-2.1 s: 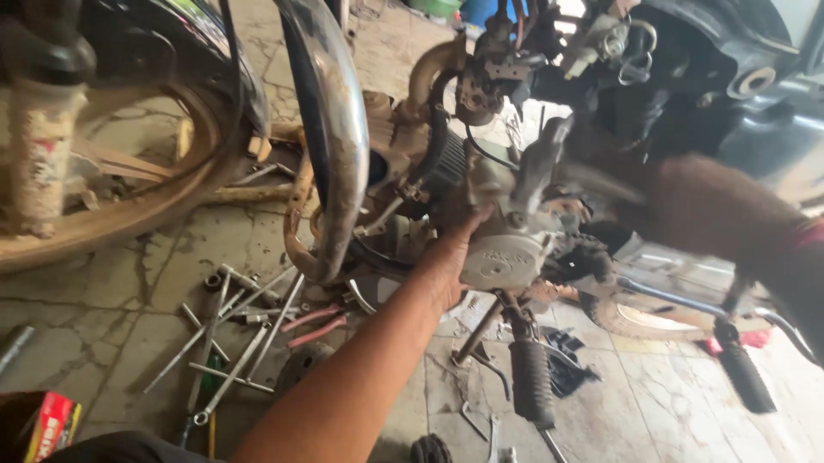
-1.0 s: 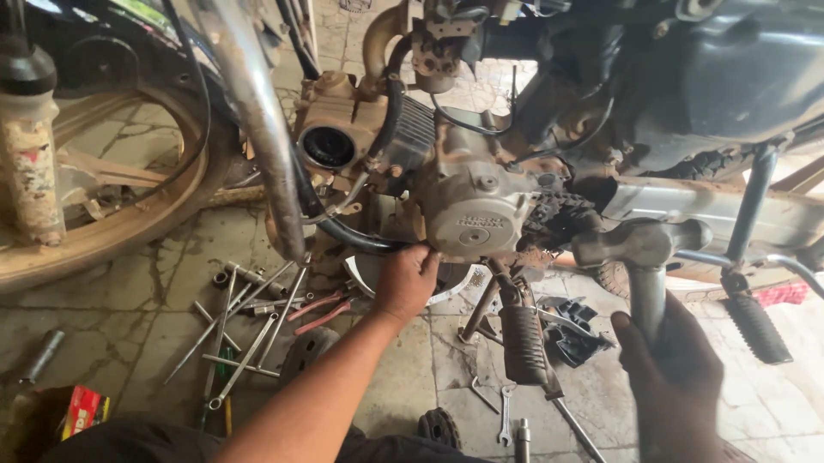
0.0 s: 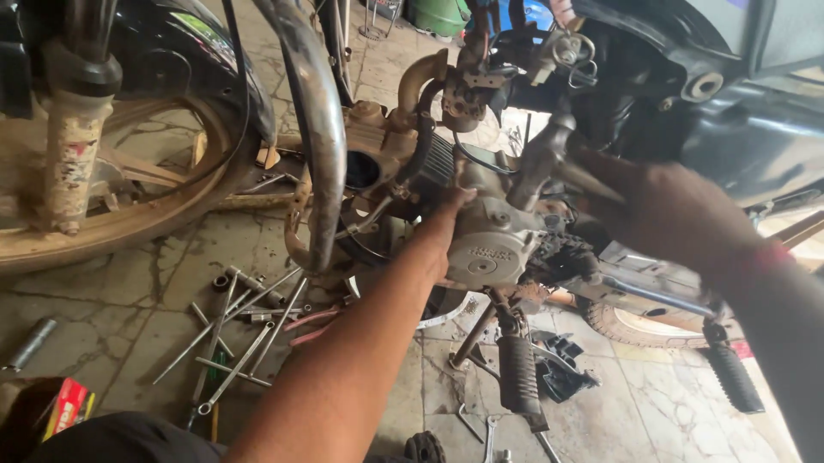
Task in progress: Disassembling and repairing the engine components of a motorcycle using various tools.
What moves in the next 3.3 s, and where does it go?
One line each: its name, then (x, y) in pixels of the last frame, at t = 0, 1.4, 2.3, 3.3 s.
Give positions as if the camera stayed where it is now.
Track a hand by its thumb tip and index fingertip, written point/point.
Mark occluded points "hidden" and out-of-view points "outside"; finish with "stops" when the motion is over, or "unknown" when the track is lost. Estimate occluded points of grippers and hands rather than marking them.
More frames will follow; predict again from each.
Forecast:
ball-peen hammer: (577, 176) (551, 182) (556, 158) (536, 168)
right hand: (577, 204)/(580, 152) (566, 200)/(540, 160) (565, 192)/(544, 148) (560, 193)/(545, 170)

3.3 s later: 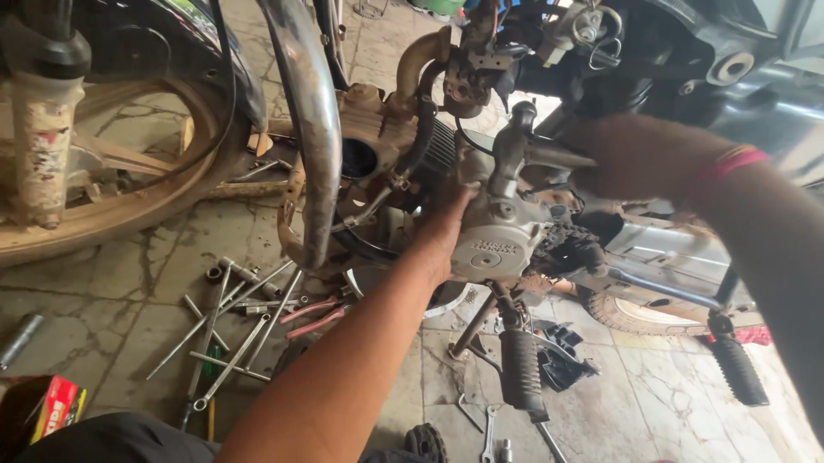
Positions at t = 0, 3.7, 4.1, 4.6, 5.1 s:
ball-peen hammer: (551, 156) (543, 455) stops
long flat screwdriver: (554, 446) hidden (404, 279) (401, 279) (402, 288)
left hand: (474, 188)/(466, 193) (309, 353)/(328, 322) (408, 278)/(410, 280) (403, 285)/(401, 291) (411, 284)/(404, 288)

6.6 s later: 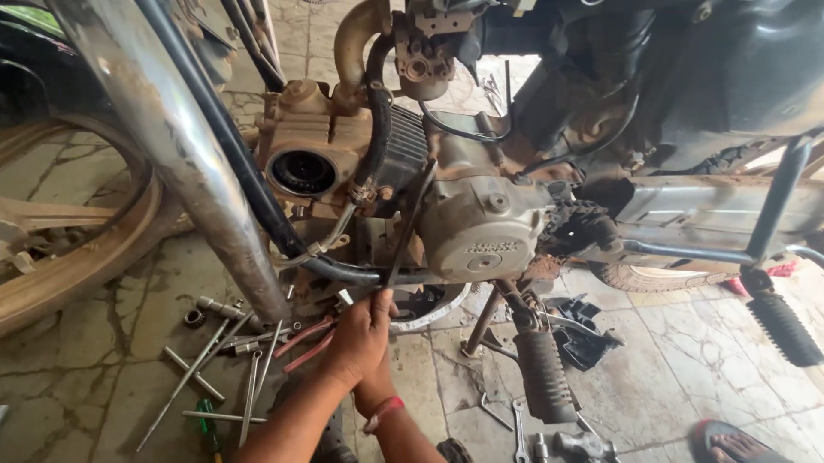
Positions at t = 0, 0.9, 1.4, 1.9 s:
long flat screwdriver: (391, 278) (399, 265) (404, 265) (407, 259)
left hand: (389, 292)/(392, 316) (392, 284)/(402, 325) (399, 285)/(407, 320) (399, 278)/(405, 316)
right hand: (348, 342)/(359, 323) (365, 342)/(363, 360) (364, 351)/(367, 350) (361, 351)/(367, 355)

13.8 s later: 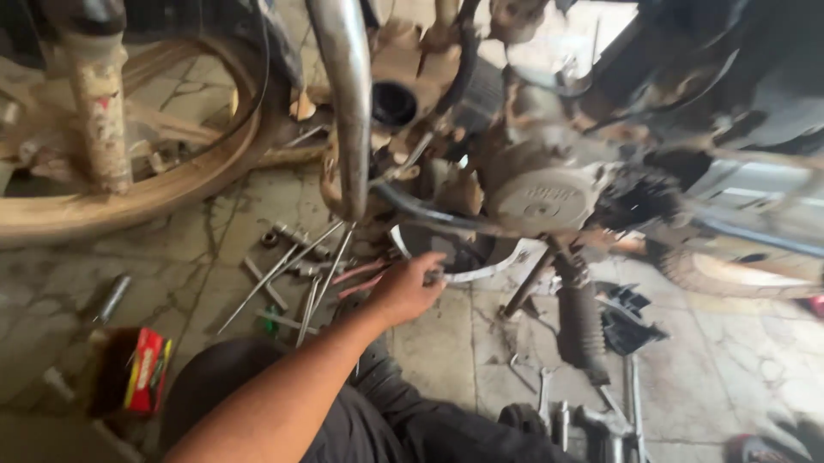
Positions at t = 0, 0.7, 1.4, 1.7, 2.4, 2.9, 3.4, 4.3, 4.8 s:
long ring spanner: (306, 314) (306, 314) (306, 314) (306, 314) (306, 314) (306, 314) (306, 314) (306, 314) (313, 296)
small dark metal part: (433, 277) (431, 275) (375, 252) (339, 238) hidden hidden hidden hidden hidden
left hand: (442, 285)/(440, 258) (447, 279)/(442, 256) (398, 245)/(374, 222) (364, 226)/(316, 183) (268, 211)/(256, 199) (277, 206)/(273, 199) (279, 210)/(279, 204) (305, 227)/(304, 230) (323, 266)/(323, 263)
right hand: outside/(776, 320) (625, 329)/(614, 326) (571, 335)/(575, 321) (570, 342)/(574, 326) (406, 182)/(417, 166) (389, 183)/(392, 181) (403, 175)/(390, 185) (424, 288)/(437, 276) unknown

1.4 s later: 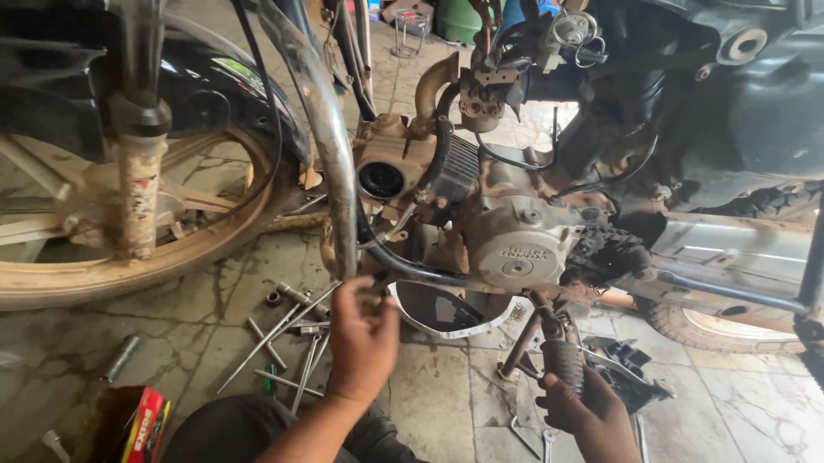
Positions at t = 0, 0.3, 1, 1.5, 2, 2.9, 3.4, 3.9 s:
long ring spanner: (305, 374) (305, 374) (305, 374) (305, 374) (305, 374) (305, 374) (313, 352) (321, 328)
small dark metal part: (369, 301) (337, 289) hidden hidden hidden hidden hidden hidden
left hand: (390, 294)/(368, 274) (360, 278)/(318, 242) (275, 269)/(264, 258) (283, 264)/(279, 258) (284, 268)/(284, 262) (307, 282)/(307, 285) (324, 321)/(323, 317) (321, 318)/(326, 312)
right hand: (554, 377)/(560, 364) (554, 384)/(560, 369) (395, 239)/(405, 225) (381, 240)/(384, 238) (391, 233)/(381, 242) (416, 335)/(428, 323) unknown

